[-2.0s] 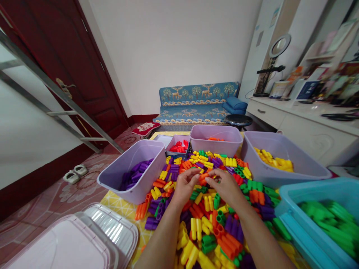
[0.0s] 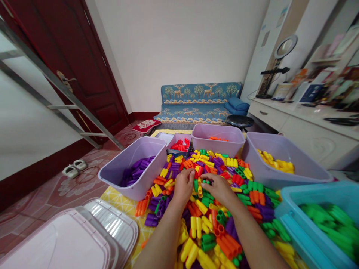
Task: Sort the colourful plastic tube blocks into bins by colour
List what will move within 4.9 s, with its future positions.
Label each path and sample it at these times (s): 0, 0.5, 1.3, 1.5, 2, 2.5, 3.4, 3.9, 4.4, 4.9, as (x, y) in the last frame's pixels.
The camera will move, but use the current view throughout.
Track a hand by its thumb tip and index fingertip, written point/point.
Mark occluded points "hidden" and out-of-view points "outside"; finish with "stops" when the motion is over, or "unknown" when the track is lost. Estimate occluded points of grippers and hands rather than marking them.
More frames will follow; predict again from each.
yellow tube block: hidden hidden (208, 178) (207, 177) (233, 158) hidden hidden hidden hidden hidden
yellow tube block: hidden hidden (197, 176) (197, 175) (195, 171) (199, 173) (197, 171) (204, 175) (240, 155) hidden
left hand: (194, 172)/(197, 171) (195, 173)/(198, 171) (202, 176)/(204, 171) (201, 175)/(203, 170) (195, 172)/(196, 165) (199, 175)/(198, 169) (196, 171)/(196, 165) (203, 176)/(203, 169) (198, 173)/(201, 171) (201, 186)/(201, 171)
right hand: (203, 184)/(199, 177) (204, 193)/(200, 182) (206, 182)/(208, 178) (207, 179)/(206, 178) (232, 162)/(234, 159) (268, 158)/(267, 163) (251, 158)/(252, 157) (203, 179)/(201, 170) (237, 161)/(240, 158) (211, 179)/(213, 164)

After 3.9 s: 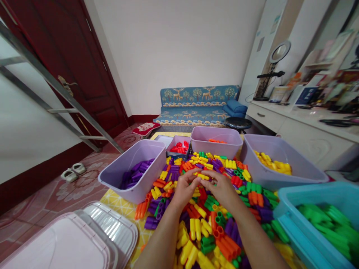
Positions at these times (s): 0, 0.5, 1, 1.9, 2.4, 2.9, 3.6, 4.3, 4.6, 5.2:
yellow tube block: (203, 176) (237, 156) hidden hidden hidden hidden hidden hidden hidden hidden
red tube block: hidden hidden hidden (196, 178) (198, 174) (198, 172) (194, 170) hidden hidden hidden
red tube block: hidden hidden hidden (209, 178) (208, 174) (206, 172) (207, 172) (209, 171) (208, 173) (195, 177)
left hand: (202, 178)/(202, 171) (197, 174)/(200, 173) (200, 188)/(200, 173) (199, 179)/(200, 172) (198, 176)/(198, 169) (196, 174)/(195, 166) (194, 172)/(192, 166) (194, 157)/(189, 150) (209, 178)/(207, 169) (197, 182)/(199, 176)
right hand: (201, 180)/(199, 172) (235, 163)/(238, 160) (209, 181)/(212, 166) (207, 180)/(204, 174) (206, 175)/(206, 172) (205, 177)/(205, 170) (206, 177)/(206, 172) (208, 175)/(207, 170) (207, 177)/(208, 171) (204, 188)/(203, 181)

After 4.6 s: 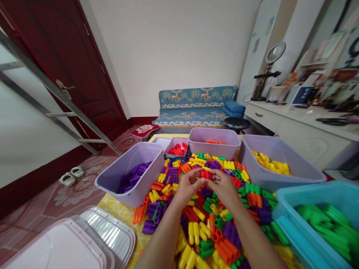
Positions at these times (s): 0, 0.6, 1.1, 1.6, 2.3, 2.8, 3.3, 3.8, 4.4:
red tube block: (205, 174) (192, 179) hidden hidden hidden hidden hidden hidden hidden
orange tube block: hidden hidden hidden hidden (199, 181) (205, 181) (259, 157) (264, 159) (264, 159)
left hand: (206, 180)/(204, 171) (195, 184)/(197, 178) (188, 158)/(181, 144) (189, 179)/(192, 173) (194, 185)/(199, 174) (201, 179)/(200, 174) (200, 182)/(202, 178) (197, 184)/(201, 179) (202, 189)/(202, 173)
right hand: (204, 179)/(205, 173) (202, 190)/(201, 183) (202, 189)/(199, 184) (201, 189)/(199, 184) (202, 187)/(200, 175) (204, 183)/(204, 183) (254, 162)/(256, 162) (211, 179)/(210, 169) (206, 191)/(201, 174)

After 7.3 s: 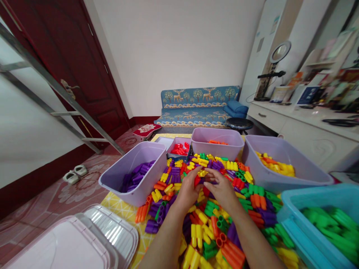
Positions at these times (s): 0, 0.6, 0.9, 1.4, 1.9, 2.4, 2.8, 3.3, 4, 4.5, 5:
yellow tube block: (202, 173) (207, 176) (210, 176) (225, 168) hidden hidden hidden hidden hidden hidden hidden
green tube block: hidden hidden hidden hidden hidden (209, 188) (215, 182) (316, 165) hidden hidden hidden
yellow tube block: hidden hidden hidden hidden hidden hidden (202, 181) (206, 184) (208, 176) (217, 174) (217, 174)
left hand: (200, 186)/(203, 169) (203, 184)/(205, 173) (205, 184)/(205, 178) (202, 183)/(201, 177) (204, 184)/(203, 179) (200, 208)/(201, 185) (201, 189)/(207, 179) (202, 188)/(209, 181) (207, 180)/(207, 176) (202, 177)/(208, 176) (199, 180)/(202, 175)
right hand: (206, 183)/(203, 170) (207, 180)/(206, 174) (207, 180)/(209, 176) (229, 167)/(231, 165) (257, 163)/(260, 159) (217, 198)/(205, 182) (211, 183)/(209, 182) (312, 168)/(314, 168) (214, 176)/(214, 168) (219, 174)/(219, 173) (218, 175)/(219, 174)

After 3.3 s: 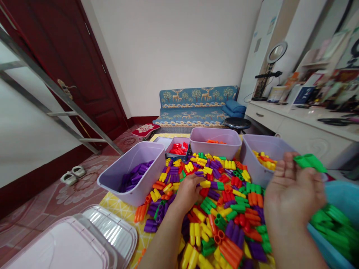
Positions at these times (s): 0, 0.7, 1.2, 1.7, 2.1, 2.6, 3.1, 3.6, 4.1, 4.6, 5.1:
yellow tube block: (205, 183) (206, 175) (215, 173) (215, 173) (245, 153) hidden hidden hidden hidden hidden hidden
purple tube block: hidden hidden hidden hidden hidden hidden (204, 182) (204, 176) (192, 173) (204, 176) (203, 175)
left hand: (200, 187)/(208, 179) (205, 179)/(206, 175) (201, 176)/(206, 175) (198, 179)/(200, 174) (199, 183)/(202, 175) (195, 179)/(188, 170) (201, 191)/(200, 171) (207, 182)/(206, 171) (198, 174)/(196, 172) (202, 176)/(204, 176) (202, 176)/(202, 175)
right hand: (305, 165)/(308, 166) (212, 175)/(212, 167) (217, 172)/(217, 172) (216, 174)/(217, 173) (244, 161)/(244, 158) (217, 179)/(219, 171) (210, 192)/(206, 179) (207, 183)/(206, 181) (209, 188)/(207, 184) (204, 181)/(201, 178) (204, 178)/(203, 177)

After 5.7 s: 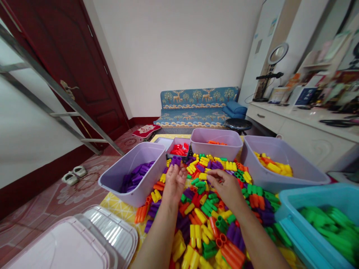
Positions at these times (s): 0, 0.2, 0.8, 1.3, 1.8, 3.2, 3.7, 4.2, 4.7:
purple tube block: (176, 161) (157, 156) hidden hidden hidden hidden hidden hidden hidden
green tube block: hidden hidden hidden (206, 188) (207, 180) hidden hidden hidden hidden
green tube block: hidden hidden hidden (200, 187) (199, 179) (195, 175) (198, 175) (206, 180) (288, 157)
left hand: (178, 164)/(179, 164) (159, 161)/(162, 161) (180, 166)/(183, 166) (201, 197)/(204, 177) (203, 185)/(204, 174) (198, 179)/(195, 170) (201, 178)/(197, 170) (207, 185)/(206, 179) (205, 183)/(206, 179)
right hand: (208, 176)/(206, 174) (208, 176)/(205, 176) (210, 182)/(208, 179) (206, 195)/(203, 177) (207, 184)/(203, 175) unknown

